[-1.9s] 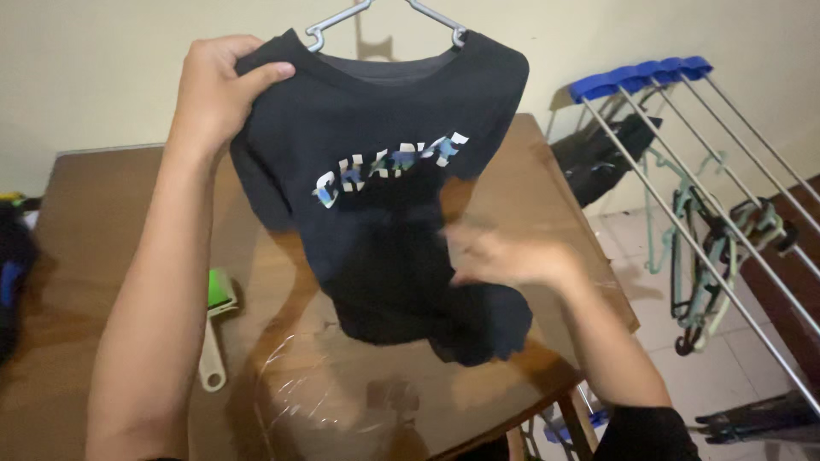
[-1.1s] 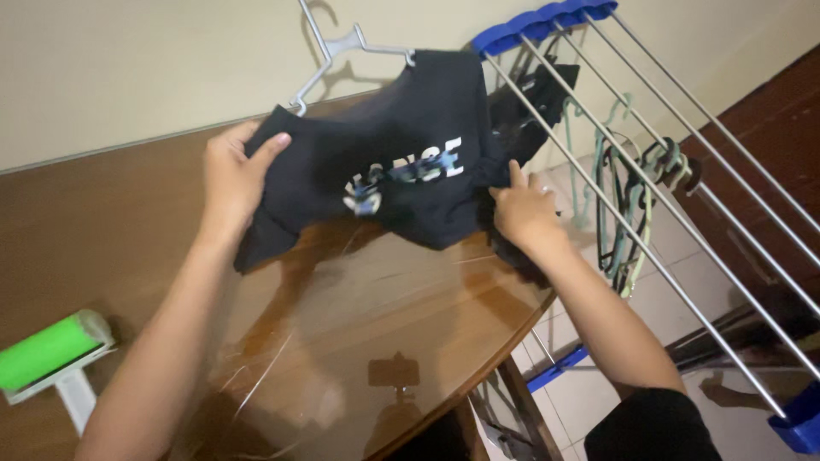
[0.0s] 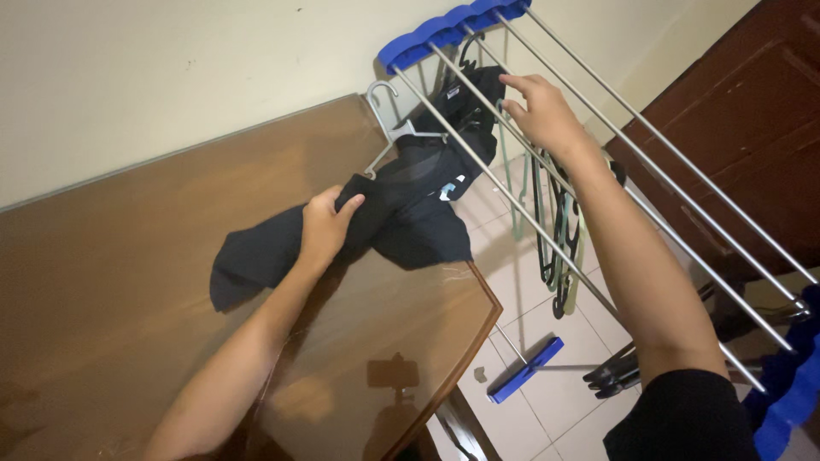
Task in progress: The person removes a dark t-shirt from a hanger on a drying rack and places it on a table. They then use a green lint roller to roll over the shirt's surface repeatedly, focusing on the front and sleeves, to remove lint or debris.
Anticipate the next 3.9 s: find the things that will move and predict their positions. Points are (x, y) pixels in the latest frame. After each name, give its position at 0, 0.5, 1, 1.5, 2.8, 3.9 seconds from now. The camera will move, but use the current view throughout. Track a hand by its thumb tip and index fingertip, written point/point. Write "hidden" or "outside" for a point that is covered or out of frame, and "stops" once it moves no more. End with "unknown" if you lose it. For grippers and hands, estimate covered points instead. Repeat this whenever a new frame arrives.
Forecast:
black t-shirt with CHANCE lettering: (391, 211) (409, 197) (443, 170) (449, 151) (469, 158) (471, 149)
light gray plastic hanger: (400, 131) (420, 132) (467, 103) (488, 81) (498, 96) (491, 84)
left hand: (360, 197)/(353, 196) (390, 182)/(390, 190) (431, 150)/(417, 147) (436, 133)/(427, 126) (440, 190)/(440, 158) (441, 136)/(432, 136)
right hand: (503, 105)/(503, 78) (516, 82)/(513, 62) (522, 87)/(517, 69) (514, 65)/(516, 32) (508, 44)/(502, 39) (561, 106)/(547, 110)

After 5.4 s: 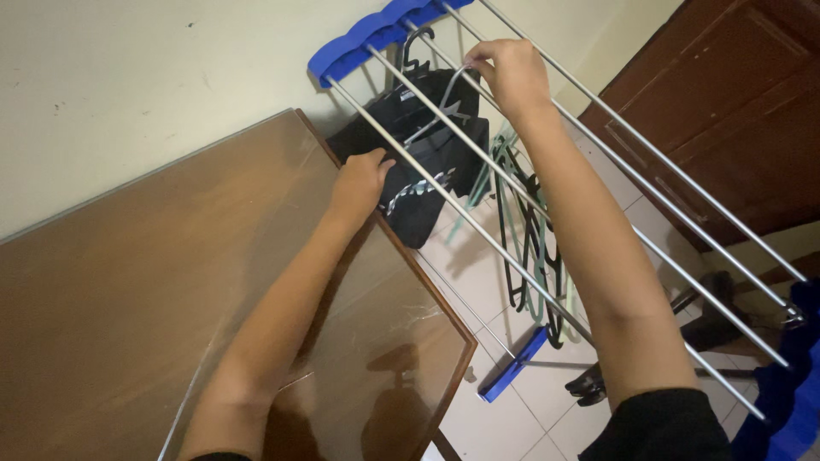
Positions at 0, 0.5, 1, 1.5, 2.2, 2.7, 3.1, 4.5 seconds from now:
black t-shirt with CHANCE lettering: (425, 177) (420, 177) (422, 175) (422, 172) (427, 168) (419, 161) (422, 168) (422, 168)
light gray plastic hanger: (448, 110) (449, 108) (448, 112) (445, 102) (445, 97) (436, 88) (435, 92) hidden
left hand: (393, 160)/(384, 162) (396, 165)/(390, 148) (395, 155)/(388, 141) (379, 103)/(376, 92) (434, 62)/(431, 57) (430, 64)/(426, 53) (418, 92)/(404, 49) (55, 395)/outside
right hand: (471, 64)/(469, 59) (469, 68)/(469, 58) (468, 71)/(467, 61) (469, 70)/(465, 60) (473, 76)/(465, 61) (468, 79)/(460, 67) (466, 67)/(468, 40) (131, 361)/(127, 286)

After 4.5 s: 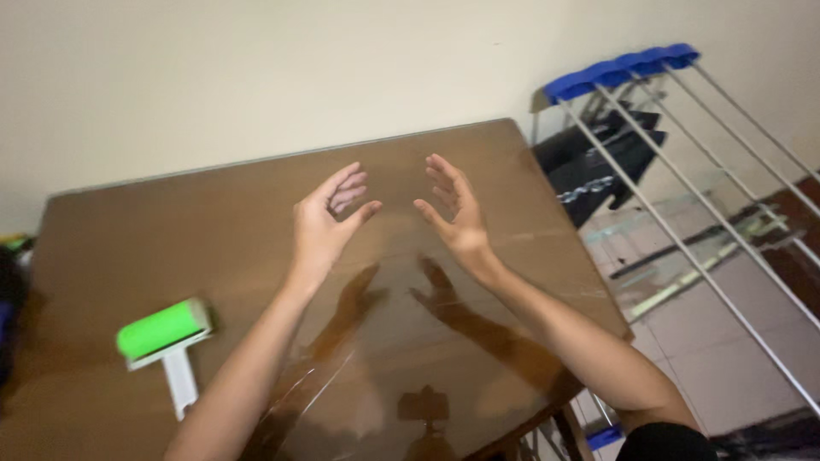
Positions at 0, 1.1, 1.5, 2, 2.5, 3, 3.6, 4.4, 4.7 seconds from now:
green lint roller with white handle: (168, 348) (168, 348) (194, 342) (302, 260) (311, 257) stops
left hand: (377, 205)/(356, 164) (214, 351)/(178, 329) (217, 382)/(191, 353) (307, 297)/(295, 288) (241, 330)/(223, 296) outside outside outside outside
right hand: (417, 205)/(434, 157) (337, 318)/(343, 269) (323, 357)/(327, 300) (329, 327)/(335, 285) (301, 320)/(297, 275) (49, 400)/(18, 363) outside (24, 214)/outside (67, 233)/(38, 248)

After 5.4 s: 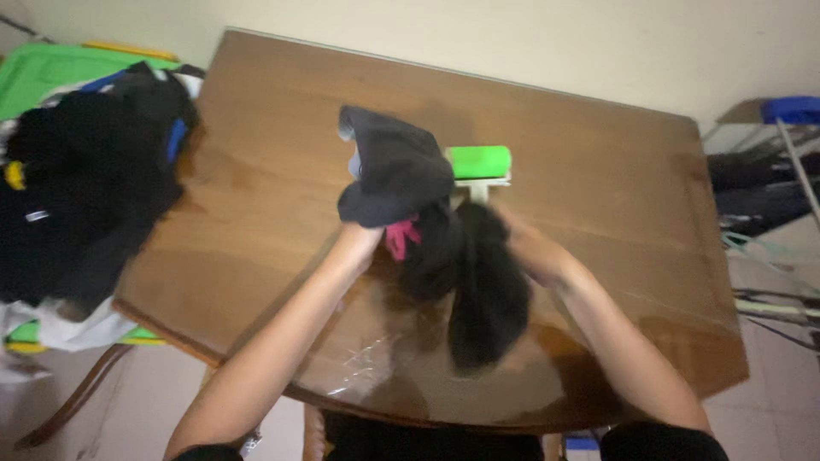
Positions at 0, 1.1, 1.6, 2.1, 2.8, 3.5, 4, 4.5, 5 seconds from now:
green lint roller with white handle: (479, 177) (479, 177) (479, 177) (583, 141) (632, 163) stops
dark gray t-shirt with pink logo: (429, 230) (422, 254) (424, 256) (429, 252) (432, 255) (466, 280) (447, 270) (436, 295) (469, 174)
left hand: (397, 188)/(406, 180) (367, 191)/(340, 161) (415, 210)/(416, 150) (424, 207)/(407, 150) (435, 277)/(443, 242) (415, 236)/(413, 224) (387, 245)/(394, 243) (366, 239)/(391, 208) (414, 181)/(425, 119)
right hand: (480, 238)/(471, 200) (488, 208)/(498, 172) (465, 220)/(488, 169) (570, 178)/(588, 142) (504, 240)/(486, 215) (567, 237)/(513, 240) (570, 295)/(553, 263) (572, 333)/(576, 319) (546, 178)/(555, 128)

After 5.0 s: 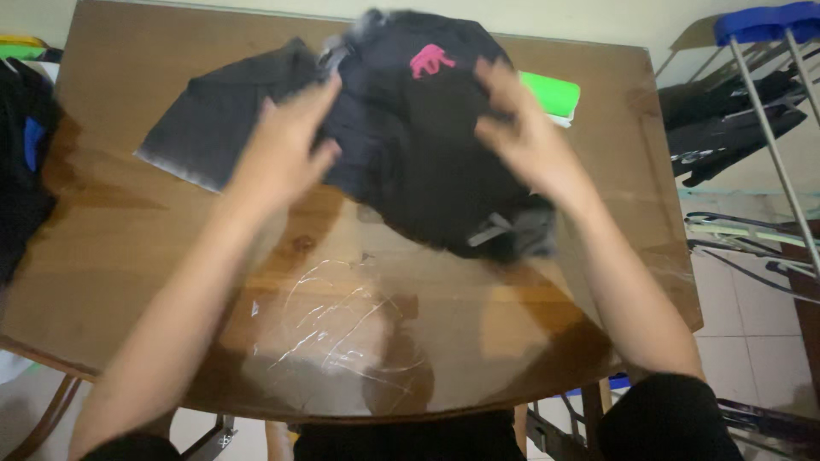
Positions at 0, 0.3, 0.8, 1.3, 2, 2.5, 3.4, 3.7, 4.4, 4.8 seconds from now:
left hand: (334, 151)/(331, 75) (420, 277)/(398, 209) (390, 124)/(387, 88) (428, 208)/(408, 119) (418, 182)/(423, 153) (417, 188)/(415, 162) (300, 163)/(324, 123) (340, 157)/(332, 178) (410, 244)/(408, 201) (422, 199)/(389, 210)
right hand: (480, 130)/(484, 69) (455, 227)/(455, 171) (442, 216)/(437, 155) (447, 195)/(445, 156) (440, 198)/(474, 151) (456, 198)/(480, 141) (486, 185)/(488, 137) (458, 188)/(463, 161) (464, 184)/(443, 156) (458, 188)/(470, 135)

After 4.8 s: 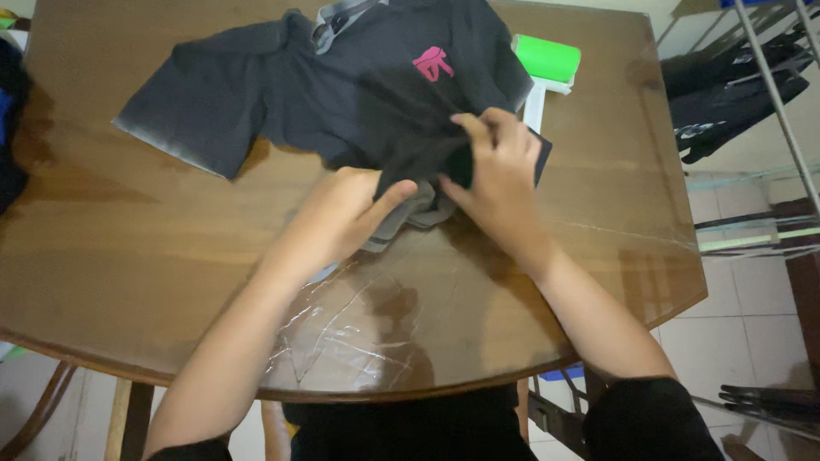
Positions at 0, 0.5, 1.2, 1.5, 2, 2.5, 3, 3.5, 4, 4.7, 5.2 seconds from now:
green lint roller with white handle: (543, 77) (543, 77) (543, 77) (543, 77) (543, 77) (543, 77) (618, 45) (478, 65) (510, 55) stops
dark gray t-shirt with pink logo: (382, 118) (373, 116) (373, 199) (384, 201) (380, 195) (379, 197) (379, 197) (379, 197) (379, 197) (413, 180) (400, 189)
left hand: (412, 191)/(379, 204) (211, 186)/(232, 143) (173, 363)/(182, 306) (340, 206)/(340, 151) (389, 170)/(371, 110) (414, 139)/(405, 94) (451, 128)/(444, 80) (416, 76)/(411, 44) (441, 79)/(432, 55) (442, 47)/(442, 30) (318, 63)/(289, 12)
right hand: (451, 179)/(461, 122) (593, 174)/(566, 124) (569, 335)/(531, 314) (467, 234)/(461, 180) (404, 285)/(409, 217) (518, 133)/(568, 82) (598, 97)/(638, 46) (472, 128)/(485, 69) (533, 84)/(554, 50) (579, 73)/(597, 33) (392, 62)/(385, 48)

